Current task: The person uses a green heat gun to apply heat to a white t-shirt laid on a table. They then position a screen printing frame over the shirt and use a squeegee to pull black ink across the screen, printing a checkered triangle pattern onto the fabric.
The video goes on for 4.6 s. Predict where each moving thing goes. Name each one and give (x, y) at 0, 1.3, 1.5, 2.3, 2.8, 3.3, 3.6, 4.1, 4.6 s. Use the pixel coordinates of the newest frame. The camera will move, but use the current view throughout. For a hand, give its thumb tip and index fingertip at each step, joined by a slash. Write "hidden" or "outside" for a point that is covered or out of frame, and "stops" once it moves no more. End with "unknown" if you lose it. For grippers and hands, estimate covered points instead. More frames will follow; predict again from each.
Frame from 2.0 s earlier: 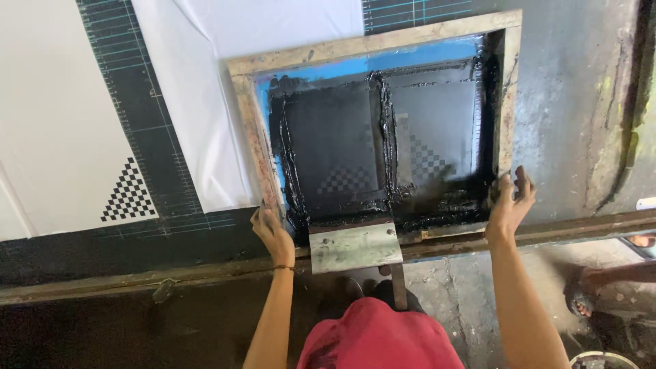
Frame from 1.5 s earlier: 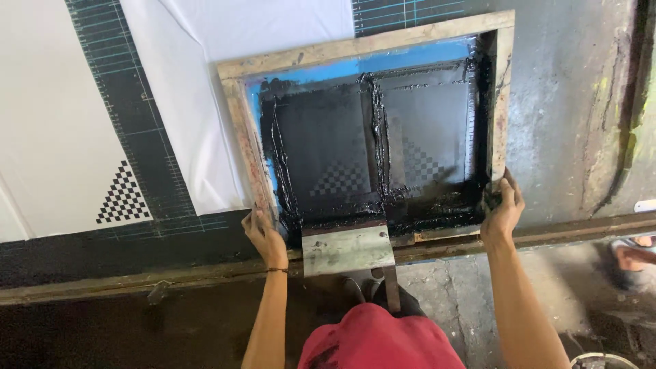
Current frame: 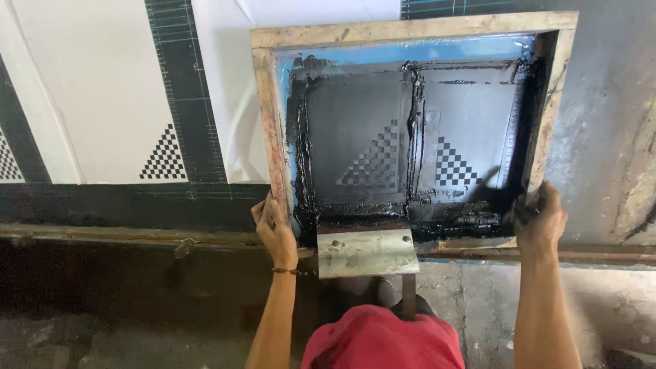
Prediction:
metal squeegee: (367, 251) (360, 256) (359, 256) (362, 250) (370, 245) (367, 244) (364, 246) (364, 245) (348, 214)
left hand: (274, 202)/(274, 192) (265, 205)/(268, 203) (264, 205)/(263, 203) (269, 203)/(266, 199) (274, 199)/(282, 195) (269, 198)/(279, 204) (271, 198)/(278, 195) (335, 275)/(323, 256) (315, 221)/(304, 216)
right hand: (545, 185)/(538, 199) (533, 191)/(530, 187) (537, 196)/(536, 187) (537, 191)/(534, 182) (552, 191)/(548, 176) (537, 187)/(537, 175) (536, 186)/(537, 177) (395, 281)/(395, 246) (383, 215)/(391, 209)

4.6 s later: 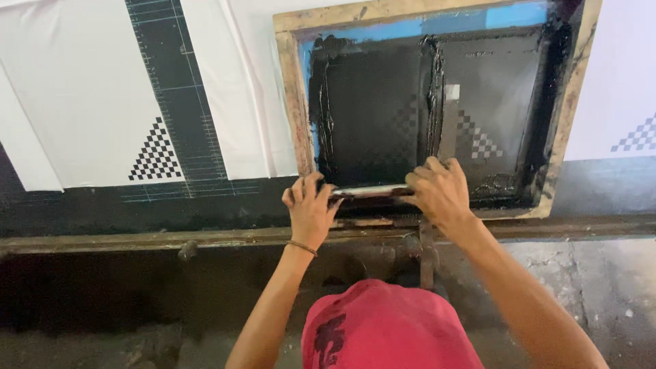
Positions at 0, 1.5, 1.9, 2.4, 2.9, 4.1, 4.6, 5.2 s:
metal squeegee: (371, 193) (370, 186) (379, 93) (383, 138) (379, 180) (379, 192) (381, 89) (383, 182)
left hand: (339, 200)/(329, 195) (337, 193)/(324, 183) (337, 101)/(330, 96) (339, 155)/(338, 145) (340, 186)/(338, 181) (341, 207)/(341, 208) (337, 111)/(335, 97) (342, 195)/(343, 187)
right hand: (405, 192)/(413, 186) (393, 190)/(405, 178) (424, 91)/(427, 85) (430, 139)/(424, 140) (425, 183)/(423, 178) (415, 185)/(414, 182) (423, 82)/(427, 88) (424, 193)/(417, 183)

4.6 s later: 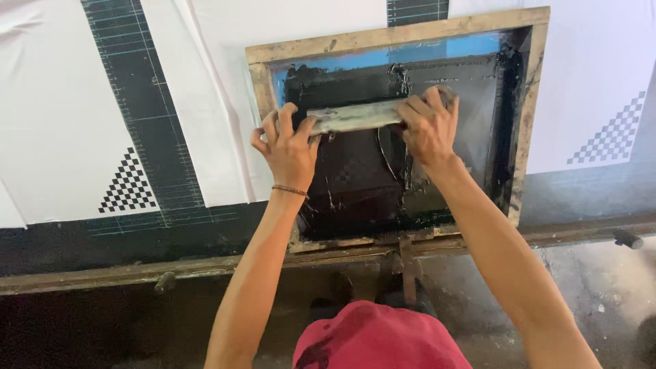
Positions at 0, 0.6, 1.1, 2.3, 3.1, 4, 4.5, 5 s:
metal squeegee: (357, 117) (364, 204) (357, 157) (364, 214) (369, 239) (372, 242) stops
left hand: (315, 138)/(312, 127) (325, 219)/(325, 211) (315, 169)/(314, 166) (322, 219)/(325, 221) (329, 245)/(330, 247) (293, 216)/(278, 203) (283, 205)/(278, 198) (281, 209)/(276, 201)
right hand: (396, 109)/(400, 114) (404, 212)/(396, 203) (405, 159)/(397, 152) (403, 226)/(395, 213) (407, 244)/(400, 237) (502, 191)/(499, 184) (550, 189)/(526, 176) (553, 188)/(527, 178)

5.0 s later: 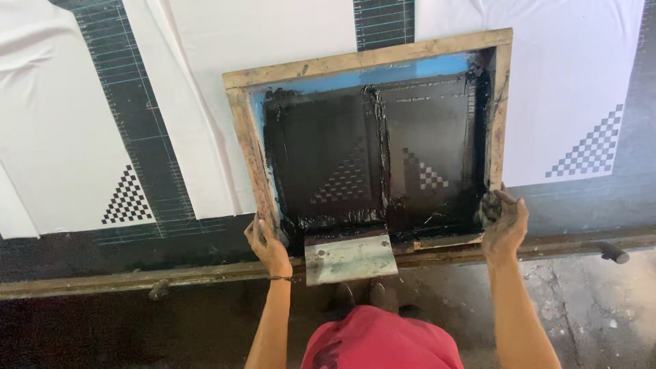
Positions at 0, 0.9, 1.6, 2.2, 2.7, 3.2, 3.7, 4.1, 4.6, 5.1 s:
wooden screen printing frame: (377, 150) (386, 121) (380, 140) (380, 145) (380, 146) (382, 149) (383, 146) (379, 145) stops
left hand: (259, 221)/(258, 214) (244, 215)/(249, 205) (261, 218)/(259, 211) (261, 216)/(265, 213) (262, 217)/(261, 209) (265, 218)/(263, 210) (265, 218)/(262, 210) (264, 219)/(261, 212) stops
right hand: (524, 202)/(500, 191) (573, 202)/(534, 195) (526, 207)/(499, 200) (525, 205)/(495, 200) (527, 203)/(498, 200) (525, 202)/(496, 200) (528, 208)/(496, 204) (525, 204)/(497, 203) (521, 204)/(497, 202) (507, 196)/(489, 201)

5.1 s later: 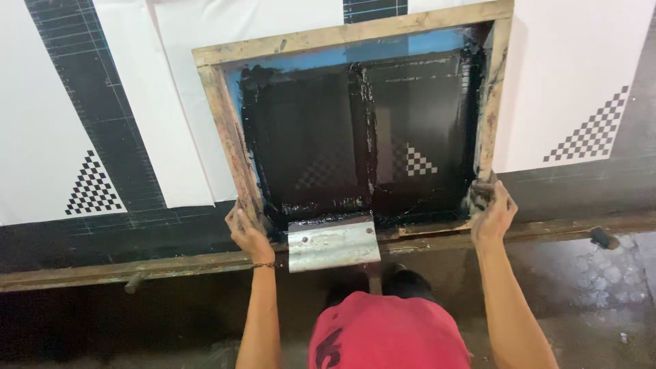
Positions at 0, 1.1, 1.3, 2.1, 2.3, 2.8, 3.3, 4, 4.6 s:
metal squeegee: (333, 244) (333, 250) (332, 250) (331, 248) (331, 250) (325, 241) (311, 212) stops
left hand: (238, 209)/(238, 200) (234, 204)/(235, 191) (234, 202)/(236, 191) (239, 204)/(233, 192) (257, 224)/(245, 212) (300, 253)/(294, 248) (280, 223)/(265, 219) stops
right hand: (499, 183)/(481, 187) (487, 174)/(476, 178) (492, 171)/(475, 177) (488, 171)/(475, 172) (437, 203)/(452, 188) (357, 257)/(354, 234) (340, 216)/(353, 200) stops

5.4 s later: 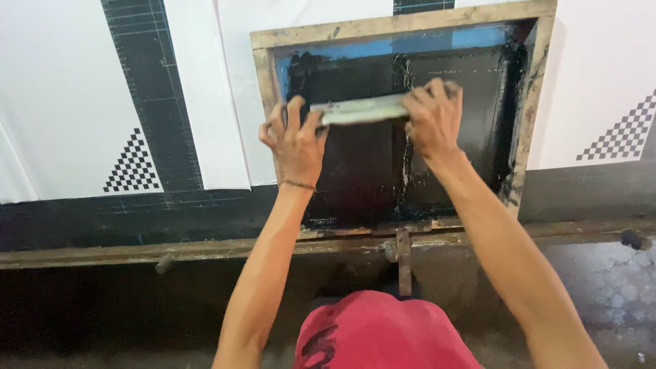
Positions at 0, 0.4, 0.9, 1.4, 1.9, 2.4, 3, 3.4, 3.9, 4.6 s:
metal squeegee: (361, 110) (362, 160) (366, 173) (368, 137) (364, 197) (355, 112) (361, 206) (356, 151) (356, 129) (362, 204)
left hand: (323, 126)/(318, 117) (327, 173)/(324, 168) (328, 183)/(324, 179) (331, 142)/(329, 140) (329, 199)/(326, 197) (317, 127)/(314, 116) (324, 214)/(325, 210) (320, 161)/(318, 157) (319, 137)/(315, 132) (324, 209)/(325, 210)
right hand: (403, 109)/(405, 104) (404, 167)/(403, 160) (413, 173)/(411, 168) (417, 150)/(413, 139) (405, 205)/(407, 197) (397, 110)/(402, 109) (400, 216)/(398, 206) (403, 151)/(405, 146) (402, 131)/(402, 128) (403, 216)/(396, 205)

